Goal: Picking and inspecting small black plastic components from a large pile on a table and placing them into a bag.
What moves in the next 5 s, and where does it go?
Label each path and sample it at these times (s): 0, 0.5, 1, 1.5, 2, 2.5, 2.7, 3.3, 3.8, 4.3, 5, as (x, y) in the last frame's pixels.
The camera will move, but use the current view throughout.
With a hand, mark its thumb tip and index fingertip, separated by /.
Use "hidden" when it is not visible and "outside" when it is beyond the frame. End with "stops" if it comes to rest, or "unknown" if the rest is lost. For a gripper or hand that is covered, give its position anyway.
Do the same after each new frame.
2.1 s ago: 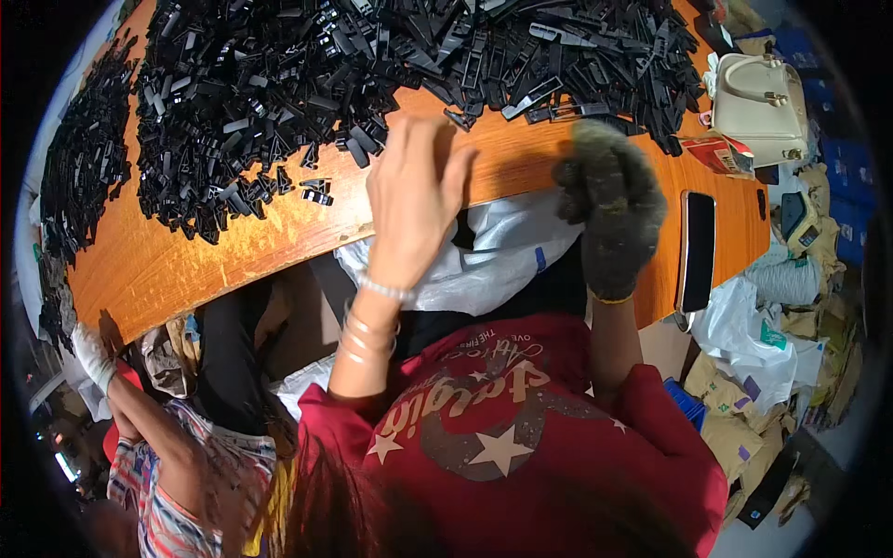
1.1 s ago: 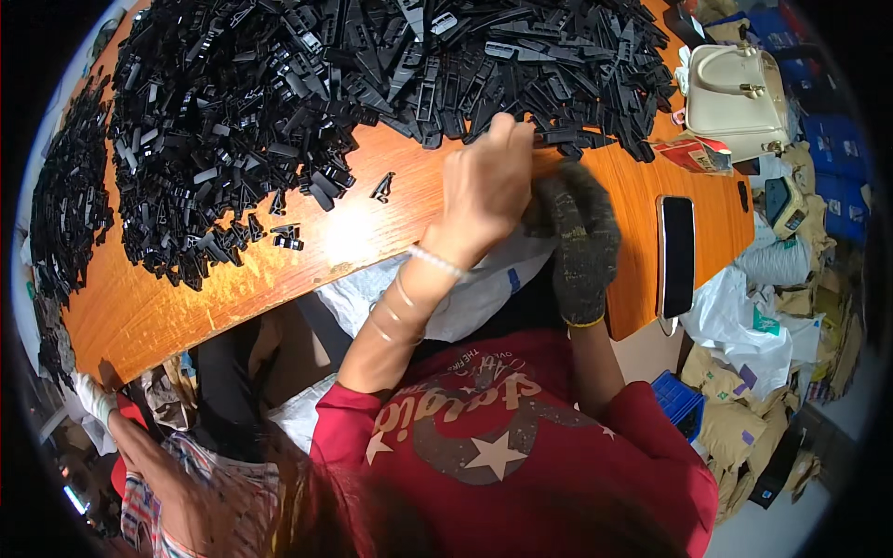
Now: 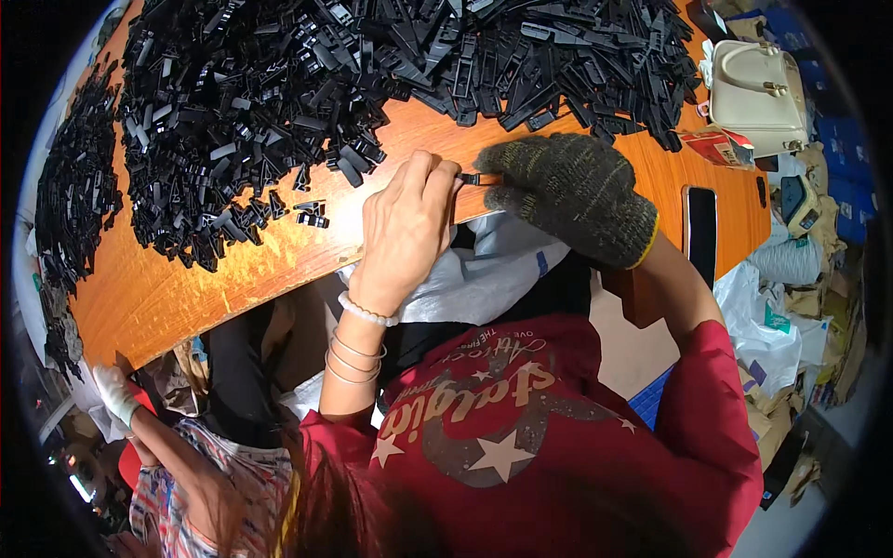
small black plastic clip: (467, 179) (458, 191) (447, 205) (465, 232) hidden hidden hidden hidden hidden hidden hidden
long black slotted plastic piece: (491, 179) (485, 189) (477, 202) (496, 228) hidden hidden hidden hidden hidden hidden hidden
small black plastic clip: hidden hidden hidden hidden hidden hidden hidden (423, 187) (452, 189) (462, 201) (478, 220)
long black slotted plastic piece: hidden hidden hidden hidden hidden hidden hidden (489, 169) (477, 187) (487, 198) (502, 217)
left hand: (456, 188)/(451, 171) (452, 210)/(453, 189) (448, 221)/(450, 201) (455, 228)/(468, 239) (520, 128)/(499, 103) (498, 198)/(479, 201) (429, 192)/(416, 186) (434, 196)/(421, 185) (449, 201)/(443, 187) (452, 204)/(450, 187) (467, 211)/(478, 214)
right hand: (496, 200)/(483, 162) (479, 212)/(477, 187) (506, 216)/(490, 178) (504, 248)/(477, 214) (514, 275)/(508, 244) (495, 197)/(481, 168) (494, 184)/(483, 154) (508, 193)/(499, 159) (488, 200)/(478, 173) (490, 207)/(476, 189) (506, 234)/(486, 195)

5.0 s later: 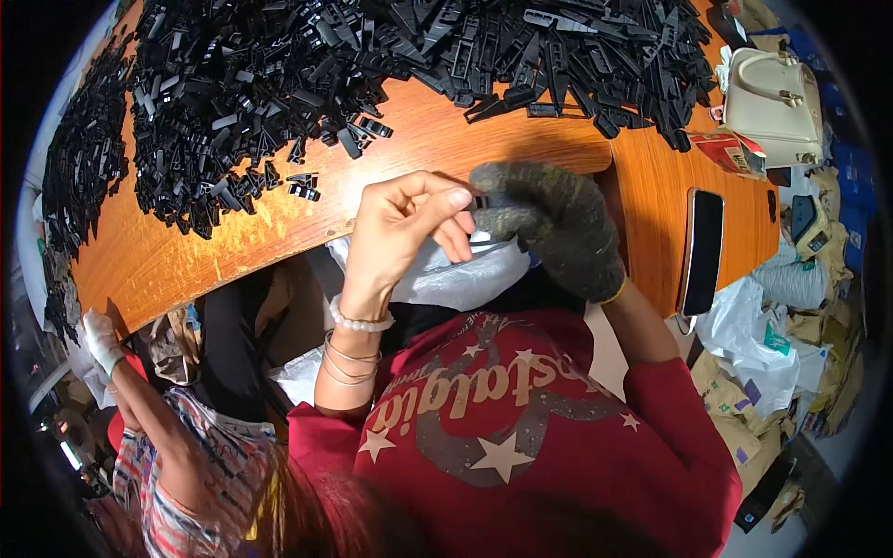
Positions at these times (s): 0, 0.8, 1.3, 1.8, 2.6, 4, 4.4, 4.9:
long black slotted plastic piece: (500, 106) (491, 143) (468, 194) (479, 169) hidden hidden hidden hidden
small black plastic clip: (374, 128) (374, 128) (357, 129) (442, 170) hidden hidden hidden hidden
long black slotted plastic piece: hidden hidden hidden hidden hidden (556, 112) (536, 122) (523, 153)
left hand: (459, 191)/(472, 197) (466, 179)/(461, 182) (364, 129)/(345, 142) (436, 181)/(434, 168) (437, 189)/(442, 167) (503, 132)/(495, 131) (518, 138)/(498, 129) (378, 134)/(359, 138)
right hand: (499, 219)/(481, 178) (521, 188)/(518, 139) (490, 215)/(460, 173) (490, 189)/(487, 147) (456, 187)/(465, 163) (530, 239)/(519, 216) (565, 215)/(553, 205) (519, 182)/(515, 144)

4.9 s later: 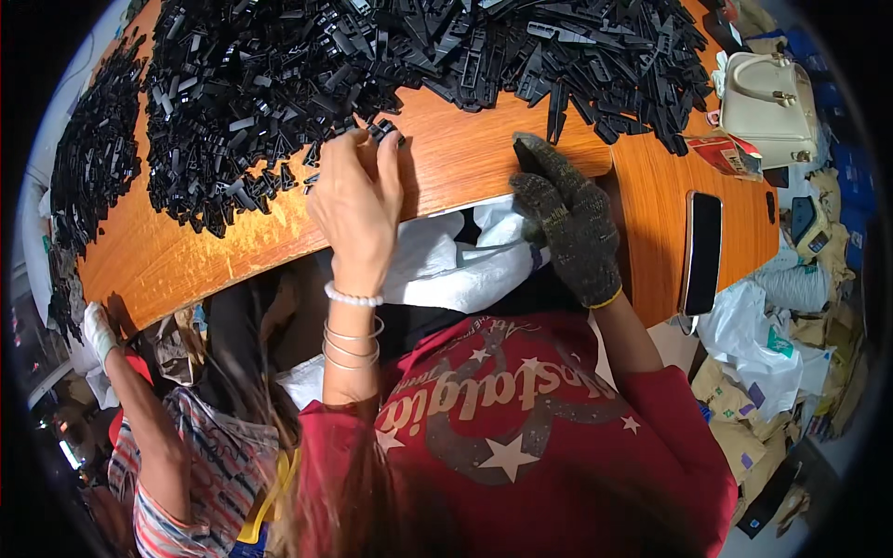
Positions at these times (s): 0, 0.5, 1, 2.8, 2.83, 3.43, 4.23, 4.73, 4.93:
long black slotted plastic piece: (527, 158) (495, 168) (490, 171) (508, 206) (506, 210) hidden hidden hidden hidden
small black plastic clip: (386, 131) (427, 153) (465, 175) (478, 209) (472, 212) hidden hidden hidden hidden
long black slotted plastic piece: (557, 113) (557, 113) (557, 113) (557, 113) (557, 113) (553, 116) (510, 167) (511, 166) (489, 163)
small black plastic clip: hidden hidden (399, 119) (399, 119) (399, 119) (399, 119) (428, 142) (445, 158) (462, 159)
left hand: (391, 140)/(372, 143) (448, 146)/(410, 147) (464, 186)/(457, 175) (472, 209)/(467, 205) (465, 196)/(460, 195) (553, 141)/(527, 135) (411, 130)/(392, 127) (444, 163)/(439, 154) (455, 162)/(449, 155)
right hand: (524, 185)/(519, 150) (500, 189)/(509, 164) (505, 199)/(499, 161) (522, 233)/(494, 184) (521, 237)/(494, 193) (565, 223)/(560, 191) (526, 195)/(518, 169) (525, 188)/(518, 164) (508, 188)/(501, 158)

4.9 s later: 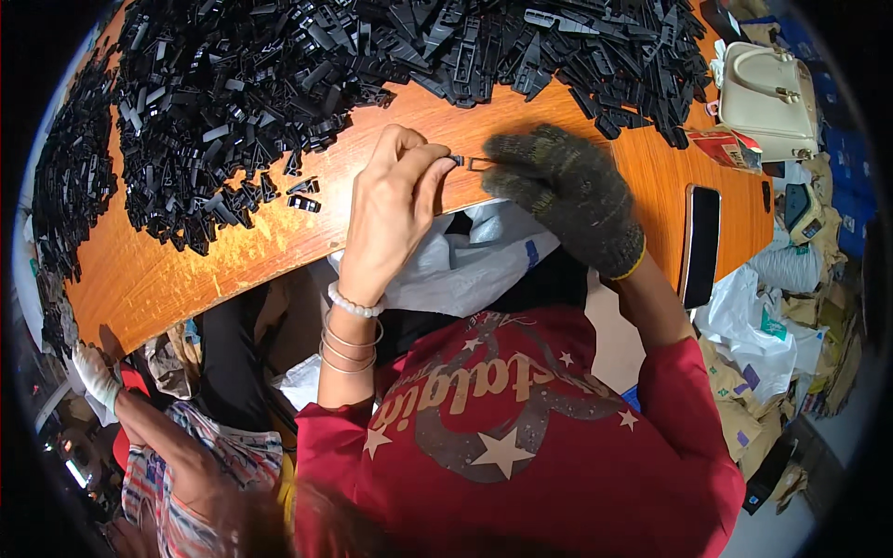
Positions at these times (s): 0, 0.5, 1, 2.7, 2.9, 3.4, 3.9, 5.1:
long black slotted plastic piece: hidden hidden hidden hidden (449, 85) (451, 193) (451, 180) (492, 159)
left hand: (446, 162)/(440, 155) (445, 177)/(446, 161) (441, 183)/(449, 159) (472, 78)/(439, 71) (448, 122)/(433, 126) (351, 91)/(325, 65) (382, 149)/(366, 124) (446, 171)/(427, 163)
right hand: (505, 189)/(496, 157) (473, 160)/(469, 132) (476, 177)/(468, 145) (503, 240)/(488, 205) (516, 190)/(496, 150) (491, 209)/(488, 181) (475, 206)/(462, 163) (513, 173)/(503, 139)

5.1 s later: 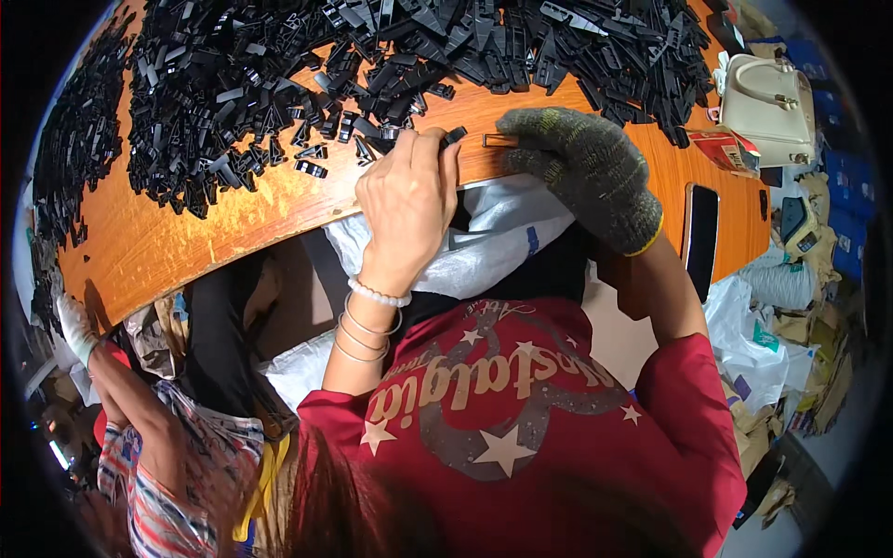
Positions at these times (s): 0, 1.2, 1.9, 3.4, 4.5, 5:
long black slotted plastic piece: (500, 141) hidden (507, 186) hidden hidden hidden
small black plastic clip: (452, 137) hidden (459, 193) hidden hidden hidden
left hand: (454, 149)/(436, 140) (451, 179)/(458, 150) (428, 173)/(473, 184) (478, 133)/(464, 128) (464, 160)/(466, 142) (461, 162)/(467, 137)
right hand: (520, 156)/(512, 123) (479, 170)/(471, 144) (533, 202)/(503, 156) (524, 170)/(511, 122) (501, 168)/(490, 142) (499, 162)/(481, 136)

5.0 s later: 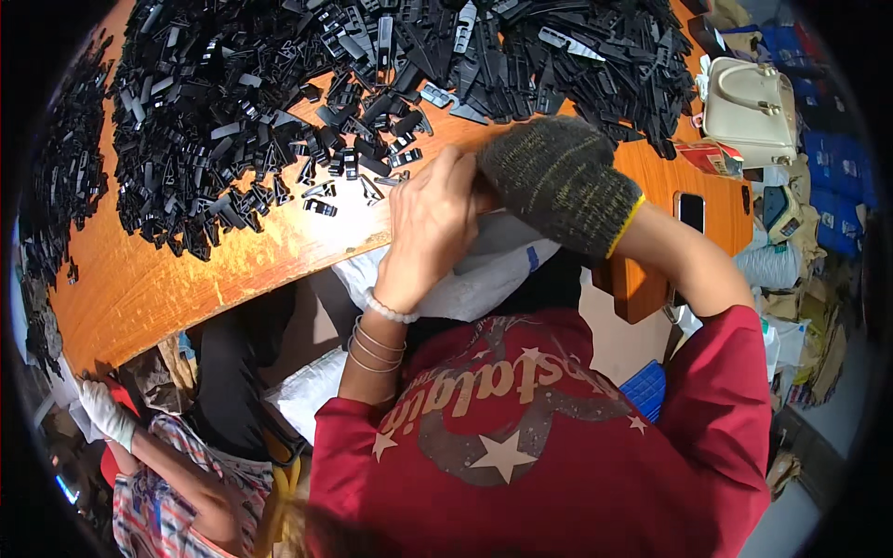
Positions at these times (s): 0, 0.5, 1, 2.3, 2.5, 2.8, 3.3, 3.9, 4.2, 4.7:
long black slotted plastic piece: hidden (508, 177) (515, 206) hidden hidden hidden hidden hidden hidden hidden
small black plastic clip: hidden (475, 175) (464, 206) hidden hidden hidden hidden hidden hidden hidden
long black slotted plastic piece: hidden hidden hidden (514, 183) (494, 171) (486, 166) (487, 182) hidden hidden hidden
small black plastic clip: hidden hidden hidden (380, 188) (380, 188) (371, 201) (465, 184) hidden hidden hidden
left hand: (459, 191)/(465, 168) (464, 166)/(455, 157) (493, 191)/(499, 213) (493, 188)/(496, 175) (431, 193)/(413, 184) (382, 200)/(366, 191) (461, 190)/(451, 179) (448, 209)/(452, 188) (461, 213)/(461, 179) (452, 198)/(456, 184)
right hand: (495, 190)/(477, 165) (545, 201)/(535, 160) (528, 225)/(507, 189) (520, 204)/(512, 158) (506, 200)/(502, 162) (508, 205)/(496, 169) (506, 202)/(494, 171) (387, 180)/(366, 166) (464, 207)/(442, 193) (497, 193)/(493, 182)

